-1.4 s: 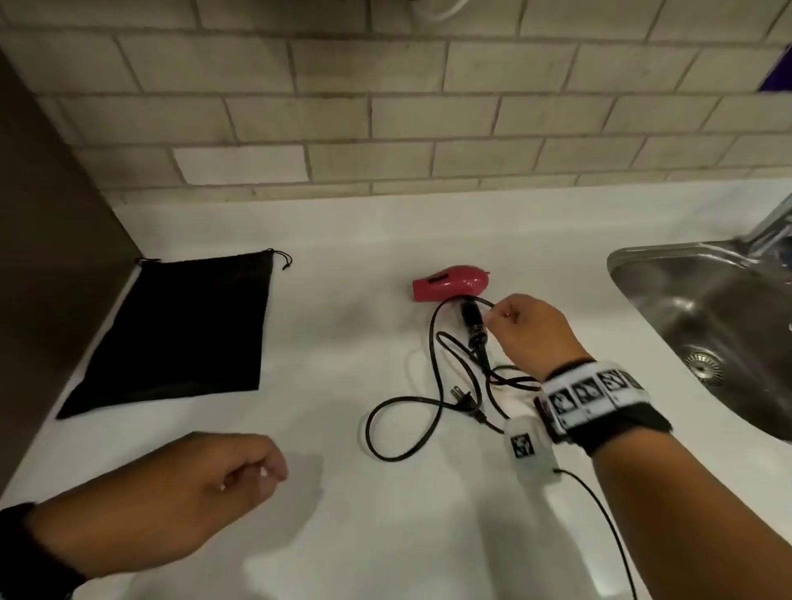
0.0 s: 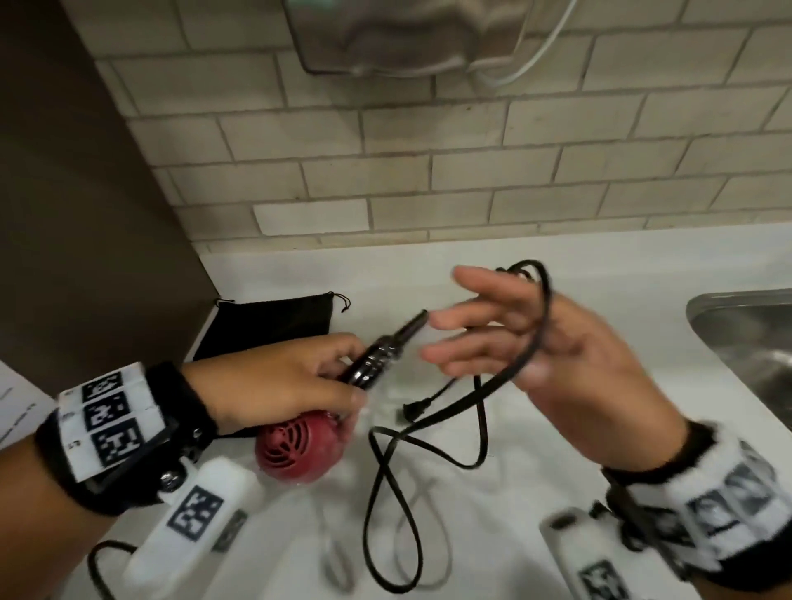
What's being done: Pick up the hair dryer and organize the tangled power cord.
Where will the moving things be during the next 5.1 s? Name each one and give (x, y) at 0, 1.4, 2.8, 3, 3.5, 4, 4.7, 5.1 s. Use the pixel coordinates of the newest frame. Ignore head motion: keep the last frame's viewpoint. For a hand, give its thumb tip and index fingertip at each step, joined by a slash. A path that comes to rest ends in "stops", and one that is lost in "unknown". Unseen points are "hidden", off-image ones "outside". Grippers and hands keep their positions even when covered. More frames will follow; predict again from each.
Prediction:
red hair dryer with black cord: (309, 439) (217, 548) (141, 540) (107, 562) (259, 507) (205, 517) (256, 455) (283, 482)
left hand: (363, 406)/(370, 382) (281, 355)/(300, 419) outside (58, 278)/(24, 331) (97, 204)/(60, 280) (86, 235)/(181, 222) (128, 229)/(203, 207) (190, 254)/(268, 239)
right hand: (492, 383)/(456, 294) (483, 261)/(458, 258) unknown

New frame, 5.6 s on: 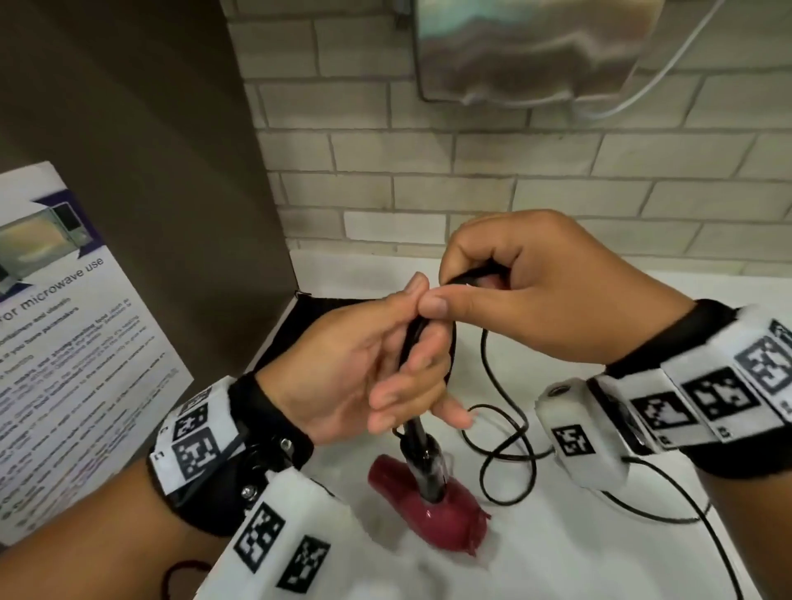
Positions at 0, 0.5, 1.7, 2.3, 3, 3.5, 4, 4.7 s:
red hair dryer with black cord: (433, 505) (415, 488) (413, 475) (470, 480) (424, 410) (424, 440) (433, 429) (408, 421)
left hand: (426, 276)/(423, 363) (419, 266)/(391, 323) (446, 300)/(433, 379) (424, 251)/(421, 302) (473, 276)/(496, 343) (462, 289)/(471, 358) (384, 224)/(456, 244) (450, 316)/(416, 344)
right hand: (419, 298)/(446, 307) (480, 285)/(471, 305) (425, 345)/(443, 329) (493, 299)/(488, 310) (472, 329)/(481, 341) (483, 288)/(490, 278) (459, 360)/(437, 364) (501, 309)/(481, 358)

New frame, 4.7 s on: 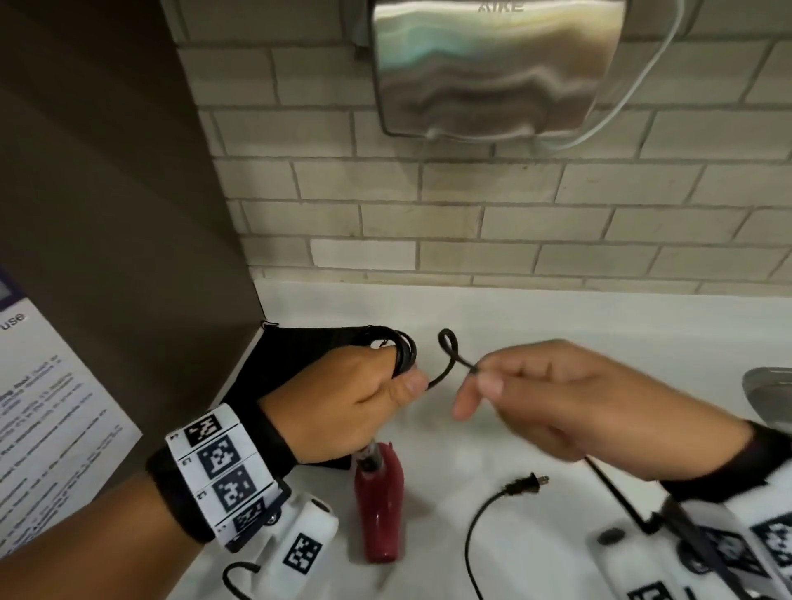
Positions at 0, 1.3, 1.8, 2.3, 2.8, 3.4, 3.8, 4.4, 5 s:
red hair dryer with black cord: (379, 492) (340, 439) (392, 549) (367, 471) (340, 465) (388, 569) (371, 473) (366, 499) (343, 466)
left hand: (420, 369)/(387, 392) (395, 291)/(429, 320) (424, 328)/(414, 417) (279, 220)/(316, 272) (330, 261)/(352, 276) (415, 361)/(444, 412) (365, 297)/(382, 318) (357, 299)/(362, 321) (351, 296)/(382, 321)
right hand: (473, 368)/(455, 419) (399, 417)/(428, 434) (453, 314)/(457, 318) (455, 383)/(429, 347) (450, 444)/(438, 438) (405, 294)/(422, 300) (445, 299)/(412, 295) (439, 305)/(414, 261) (449, 451)/(409, 424)

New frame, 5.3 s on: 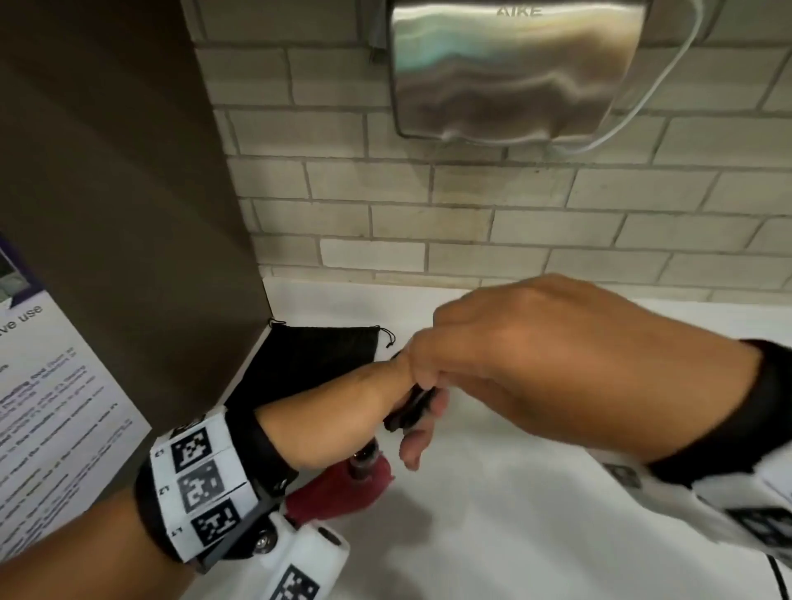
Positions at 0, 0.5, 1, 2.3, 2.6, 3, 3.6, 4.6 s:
red hair dryer with black cord: (346, 486) (375, 553) (409, 544) (391, 498) (367, 534) (398, 500) (335, 489) (367, 506)
left hand: (430, 355)/(430, 432) (437, 342)/(438, 441) (439, 374)/(454, 377) (402, 356)/(405, 388) (403, 360)/(418, 376) (405, 350)/(408, 381) (372, 344)/(362, 383) (391, 346)/(398, 369)
right hand: (463, 383)/(430, 400) (441, 450)/(392, 358) (446, 369)/(433, 319) (425, 375)/(409, 317) (437, 384)/(416, 333) (406, 407)/(404, 345) (553, 381)/(522, 388) (409, 390)/(417, 356)

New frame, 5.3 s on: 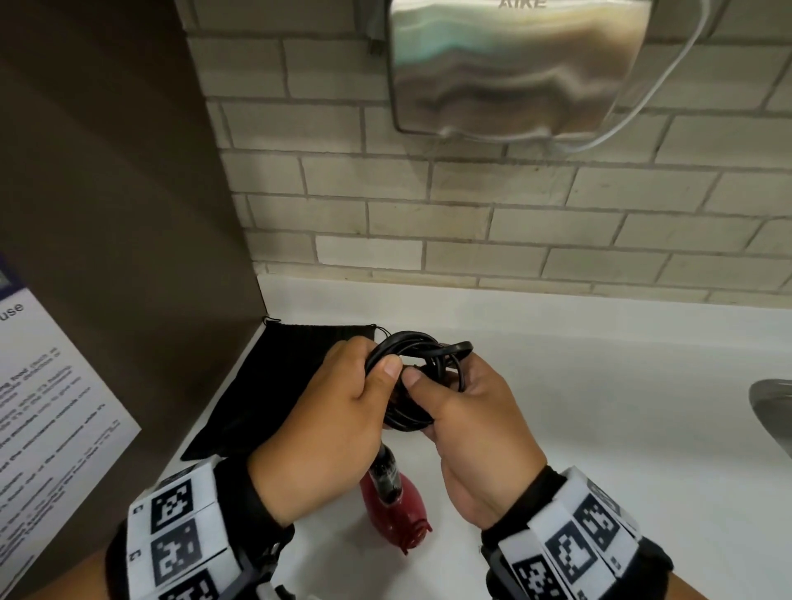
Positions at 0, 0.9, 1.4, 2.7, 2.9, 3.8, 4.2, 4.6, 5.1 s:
red hair dryer with black cord: (395, 506) (379, 511) (370, 534) (387, 526) (394, 501) (421, 524) (438, 518) (438, 514) (454, 492)
left hand: (392, 353)/(394, 375) (396, 356)/(396, 373) (386, 350)/(389, 376) (408, 357)/(414, 356) (416, 358)/(420, 354) (436, 363)/(442, 363) (468, 360)/(474, 365) (468, 356)/(465, 366) (417, 357)/(410, 350)
right hand: (409, 373)/(406, 354) (413, 366)/(393, 358) (420, 377)/(401, 383) (444, 372)/(437, 373) (432, 358)/(409, 357) (453, 375)/(445, 366) (484, 369)/(459, 372) (479, 390)/(458, 368) (564, 356)/(557, 354)

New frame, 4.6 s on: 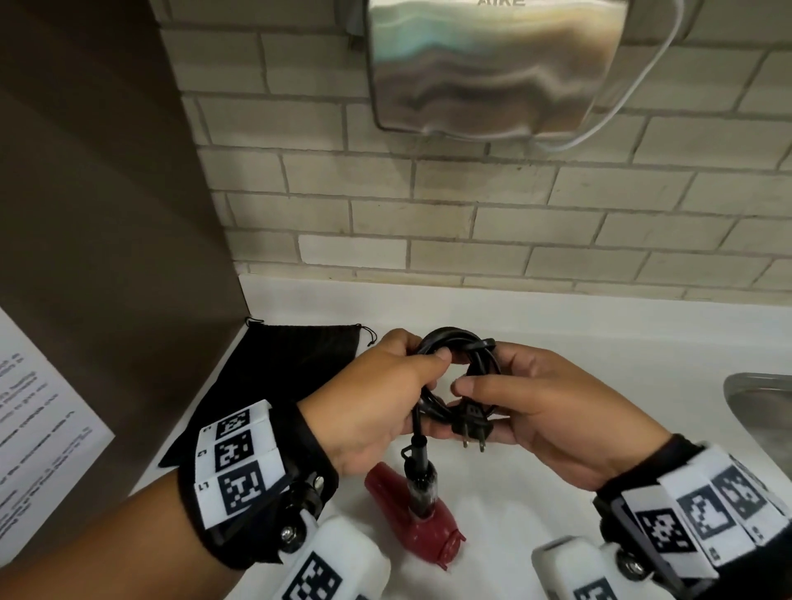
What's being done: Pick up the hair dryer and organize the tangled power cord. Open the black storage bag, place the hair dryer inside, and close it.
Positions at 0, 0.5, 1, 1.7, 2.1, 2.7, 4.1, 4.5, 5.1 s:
red hair dryer with black cord: (418, 517) (437, 492) (450, 483) (424, 492) stops
black drawstring storage bag: (275, 375) (275, 375) (275, 375) (275, 375) (275, 375) (274, 357) (237, 430) (278, 460) (263, 469)
left hand: (450, 356)/(447, 366) (399, 358)/(393, 350) (336, 441)/(336, 439) (306, 475)/(308, 472) (294, 471)/(298, 480) (336, 382)/(306, 366) (281, 497)/(262, 508) (323, 390)/(342, 399) (302, 389)/(304, 420)
right hand: (461, 390)/(440, 368) (546, 354)/(539, 352) (559, 405)/(561, 410) (544, 382)/(550, 373) (528, 524)/(509, 499) (439, 599)/(405, 536) (338, 391)/(322, 386) (329, 416)/(317, 408) (359, 432)/(353, 407)

